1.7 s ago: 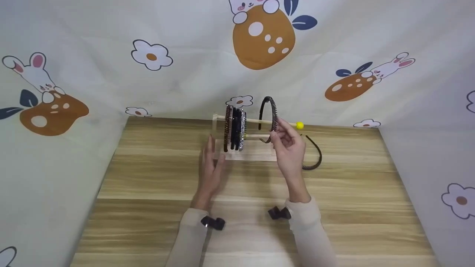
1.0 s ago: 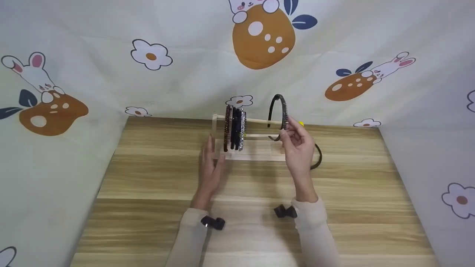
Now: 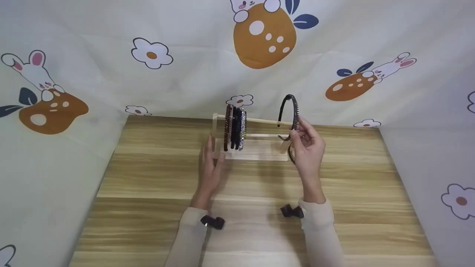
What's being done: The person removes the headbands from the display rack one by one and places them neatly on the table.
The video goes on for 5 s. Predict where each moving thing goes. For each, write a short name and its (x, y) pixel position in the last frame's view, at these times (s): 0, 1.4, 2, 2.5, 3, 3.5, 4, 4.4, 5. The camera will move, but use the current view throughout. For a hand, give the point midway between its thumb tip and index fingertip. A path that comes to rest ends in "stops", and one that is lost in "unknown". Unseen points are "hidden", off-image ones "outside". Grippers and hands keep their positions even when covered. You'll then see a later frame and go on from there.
dark toothed headband: (290, 117) (309, 117) (315, 119) (324, 120) (328, 125) (330, 130) (333, 134) (334, 138) (335, 143)
right hand: (292, 126) (308, 127) (313, 132) (318, 135) (324, 140) (329, 144) (335, 149) (338, 154) (340, 160)

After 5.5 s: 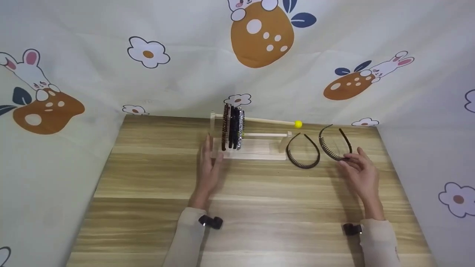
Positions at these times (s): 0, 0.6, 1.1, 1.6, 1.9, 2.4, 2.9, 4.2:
dark toothed headband: (335, 145) (338, 147) (339, 150) (336, 153) stops
right hand: (340, 162) (344, 165) (346, 166) (345, 168) (344, 170) (340, 167) (335, 163) (327, 154)

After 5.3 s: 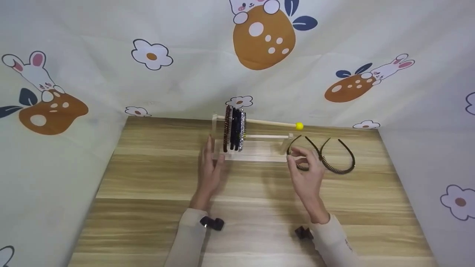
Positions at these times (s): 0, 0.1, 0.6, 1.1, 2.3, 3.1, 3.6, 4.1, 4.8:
silver rhinestone headband: (243, 131) (243, 131) (243, 131) (243, 131) (242, 129) (247, 127) (253, 125) (257, 122) (266, 119)
right hand: (287, 153) (285, 153) (269, 150) (255, 148) (240, 139) (244, 138) (250, 136) (255, 134) (264, 132)

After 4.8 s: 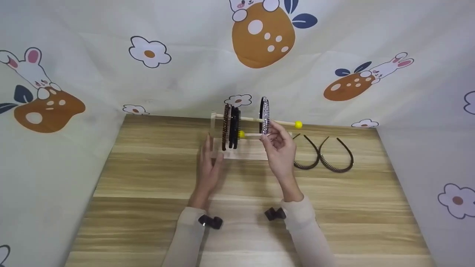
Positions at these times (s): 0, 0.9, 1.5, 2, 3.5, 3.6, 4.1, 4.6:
silver rhinestone headband: (265, 117) (278, 115) (285, 114) (291, 112) (321, 122) (323, 123) (328, 132) (332, 137)
right hand: (262, 131) (275, 128) (282, 127) (288, 127) (314, 136) (315, 137) (321, 145) (328, 150)

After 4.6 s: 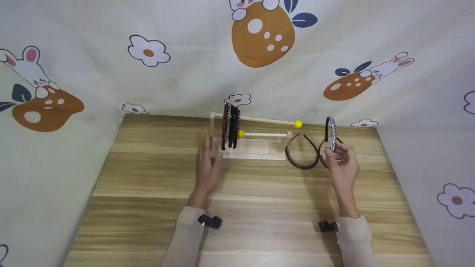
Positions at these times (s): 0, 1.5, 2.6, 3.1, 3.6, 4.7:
silver rhinestone headband: (332, 136) (343, 151) (366, 162) (371, 163) stops
right hand: (328, 150) (343, 170) (370, 180) (375, 180) (378, 178) (373, 177)

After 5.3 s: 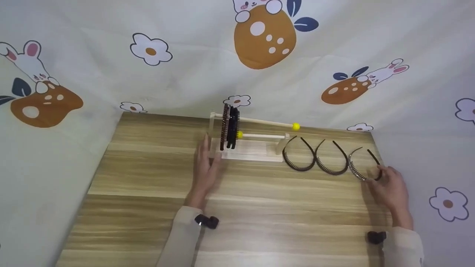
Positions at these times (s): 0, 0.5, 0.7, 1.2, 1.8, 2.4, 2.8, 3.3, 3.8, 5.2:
right hand: (370, 176) (359, 165) (355, 161) (339, 155) (311, 155) (289, 150) (277, 147) (261, 146) (251, 144) (232, 136)

